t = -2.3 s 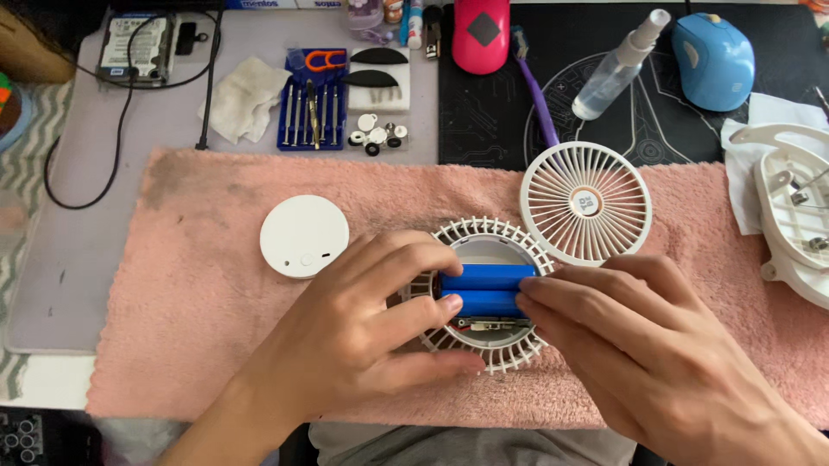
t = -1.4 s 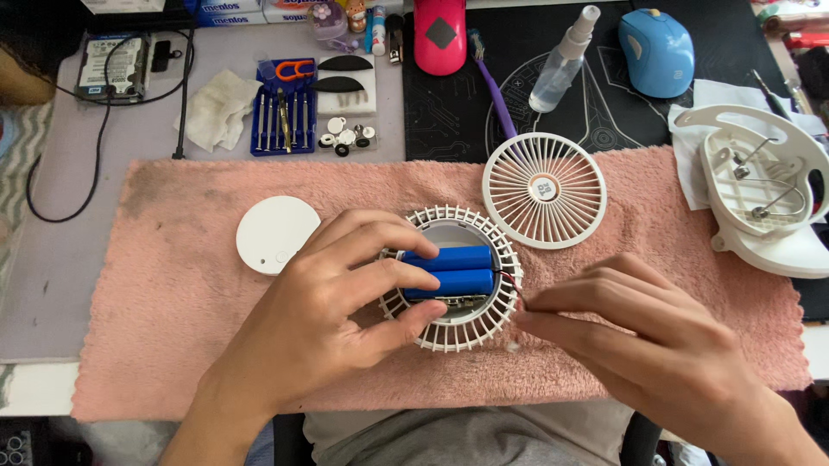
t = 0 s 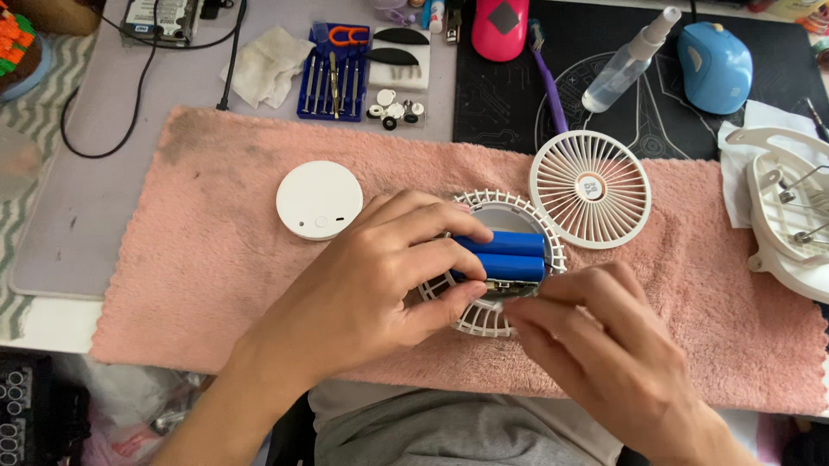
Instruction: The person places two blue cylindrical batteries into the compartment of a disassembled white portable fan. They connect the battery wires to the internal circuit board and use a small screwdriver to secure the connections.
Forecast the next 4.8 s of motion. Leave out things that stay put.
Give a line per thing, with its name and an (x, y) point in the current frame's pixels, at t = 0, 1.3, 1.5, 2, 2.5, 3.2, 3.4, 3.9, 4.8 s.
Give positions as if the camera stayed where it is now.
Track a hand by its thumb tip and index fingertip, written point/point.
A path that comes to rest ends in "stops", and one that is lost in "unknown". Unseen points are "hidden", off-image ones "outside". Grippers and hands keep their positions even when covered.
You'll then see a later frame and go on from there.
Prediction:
white round fan housing: (492, 264) (501, 264) (500, 266) (494, 271) (493, 278) (508, 265) (515, 244) (520, 215) (521, 216)
blue two-cell battery pack with wires: (499, 256) (506, 254) (505, 256) (504, 258) (502, 261) (511, 212) (523, 174) (519, 144) (525, 142)
left hand: (486, 292)/(478, 278) (499, 280)/(493, 278) (495, 287)/(492, 281) (494, 282)/(494, 277) (490, 279)/(494, 277) (515, 217)/(518, 224) (528, 174)/(520, 184) (528, 135)/(520, 159) (526, 138)/(519, 157)
right hand: (513, 319)/(515, 304) (531, 305)/(525, 280) (527, 307)/(526, 287) (521, 307)/(519, 288) (514, 295)/(541, 249) (534, 247)/(538, 235) (550, 201)/(555, 195) (533, 167)/(546, 163) (544, 166)/(541, 173)

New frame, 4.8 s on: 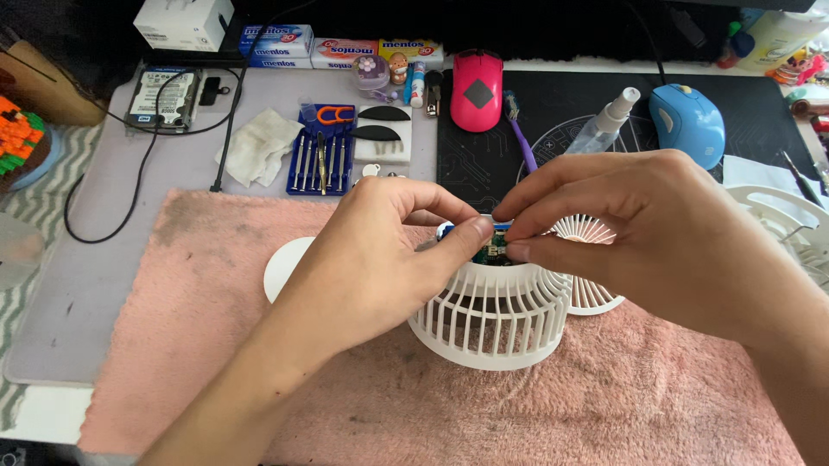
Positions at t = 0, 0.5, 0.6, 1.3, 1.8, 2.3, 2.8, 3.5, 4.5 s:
white round fan housing: (490, 300) (490, 300) (491, 300) (490, 297) (494, 300) (492, 296) (493, 306) (506, 323) (514, 340)
blue two-cell battery pack with wires: (490, 229) (490, 231) (491, 232) (492, 234) (499, 237) (493, 233) (494, 238) (497, 272) (513, 325)
left hand: (488, 228)/(486, 241) (492, 226)/(489, 240) (492, 227)/(490, 240) (485, 227)/(480, 244) (487, 231)/(482, 247) (484, 223)/(483, 242) (486, 230)/(488, 248) (499, 273)/(489, 281) (500, 353)/(495, 350)
right hand: (509, 251)/(508, 256) (526, 251)/(515, 243) (529, 254)/(515, 245) (570, 217)/(574, 212) (574, 230)/(552, 226) (540, 242)/(526, 234) (518, 252)/(517, 249) (538, 299)/(526, 312) (572, 385)/(570, 357)

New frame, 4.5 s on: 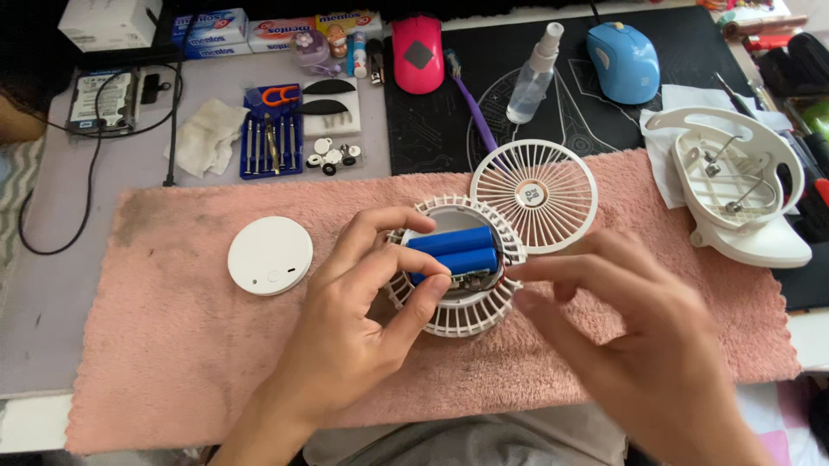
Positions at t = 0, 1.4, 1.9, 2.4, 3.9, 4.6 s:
blue two-cell battery pack with wires: (452, 254) (459, 252) (453, 252) (466, 258) (460, 252) (468, 247)
left hand: (442, 280)/(440, 280) (460, 287)/(475, 249) (475, 306)/(467, 267) (512, 318)/(468, 262) (491, 277)/(477, 267) (498, 274)/(490, 262)
right hand: (516, 302)/(512, 277) (496, 277)/(506, 272) (542, 274)/(525, 255) (540, 280)/(520, 258) (520, 272)/(522, 257) (534, 254)/(498, 232)

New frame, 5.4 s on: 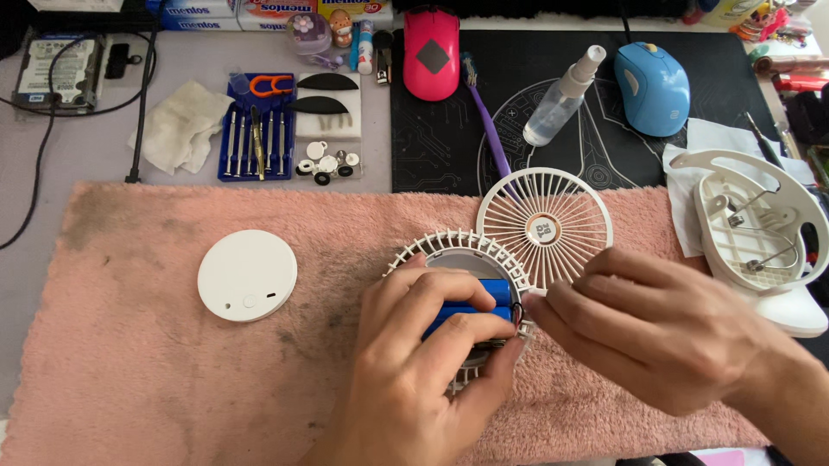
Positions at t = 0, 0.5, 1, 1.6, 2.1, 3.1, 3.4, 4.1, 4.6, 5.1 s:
left hand: (512, 336)/(506, 327) (514, 344)/(515, 337) (517, 341)/(511, 337) (508, 345)/(503, 351) (493, 342)/(496, 350) (508, 373)/(501, 319) (465, 398)/(453, 326) (227, 142)/(225, 160) (252, 150)/(244, 164) (507, 316)/(496, 299)
right hand: (547, 321)/(537, 303) (572, 353)/(541, 311) (550, 333)/(525, 294) (530, 336)/(528, 311) (531, 335)/(510, 304) (504, 316)/(547, 345) (543, 325)/(546, 337) (633, 245)/(615, 242) (611, 293)/(600, 292) (546, 354)/(537, 231)

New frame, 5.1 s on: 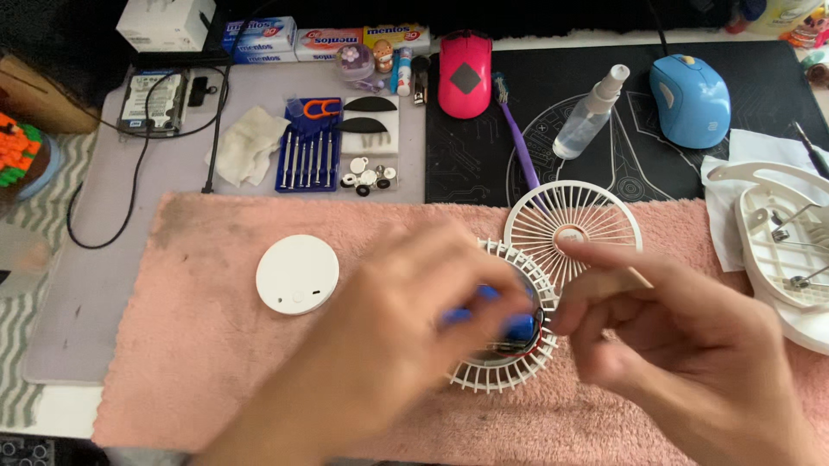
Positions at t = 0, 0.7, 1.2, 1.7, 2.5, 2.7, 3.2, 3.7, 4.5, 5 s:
white round fan housing: (490, 317) (484, 316) (456, 319) (458, 328) stops
blue two-cell battery pack with wires: (492, 316) (487, 312) (456, 317) (454, 327) stops
gold metal tweezers: hidden (650, 290) (686, 354) (609, 396) (599, 391) (585, 393) (582, 390) (578, 401) (586, 385) (559, 380)
left hand: (528, 311)/(520, 297) (476, 387)/(460, 242) (498, 364)/(394, 296) (468, 414)/(453, 324) (447, 387)/(445, 347) (447, 389)/(448, 345) (453, 392)/(474, 320) (474, 346)/(489, 320) (475, 339)/(479, 289) (475, 345)/(475, 287)
right hand: (569, 352)/(563, 238) (633, 292)/(604, 275) (681, 361)/(644, 351) (562, 407)/(534, 393) (547, 382)/(528, 373) (534, 387)/(513, 378) (534, 381)/(512, 378) (553, 388)/(528, 381) (556, 381)/(531, 372) (516, 371)/(499, 371)

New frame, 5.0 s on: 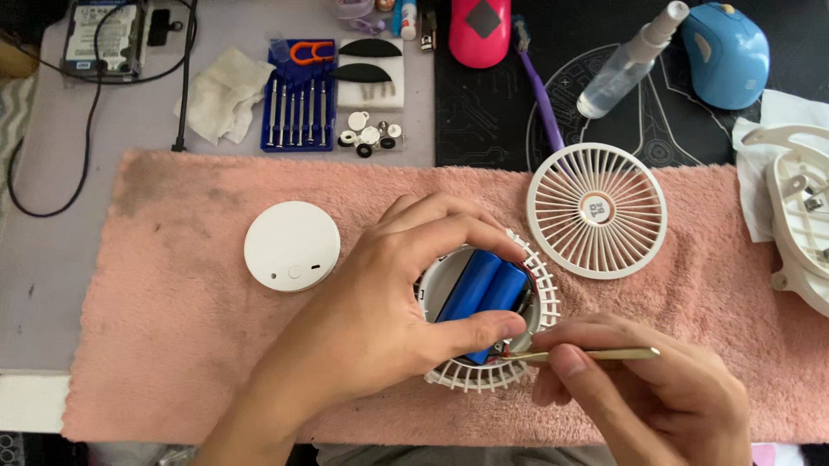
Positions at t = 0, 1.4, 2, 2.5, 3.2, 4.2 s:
white round fan housing: (483, 309) (473, 304) (474, 307) (472, 305) (461, 317) (464, 320)
gold metal tweezers: (578, 355) (586, 354) (627, 342) (588, 380) (563, 391) (584, 356)
left hand: (521, 328)/(519, 261) (511, 326)/(507, 262) (513, 327)/(508, 263) (512, 326)/(523, 276) (504, 338)/(519, 277) (509, 337)/(514, 280)
right hand: (558, 353)/(535, 352) (572, 348)/(553, 339) (610, 339)/(581, 332) (550, 360)/(542, 346) (541, 355)/(526, 351) (576, 348)/(547, 323)

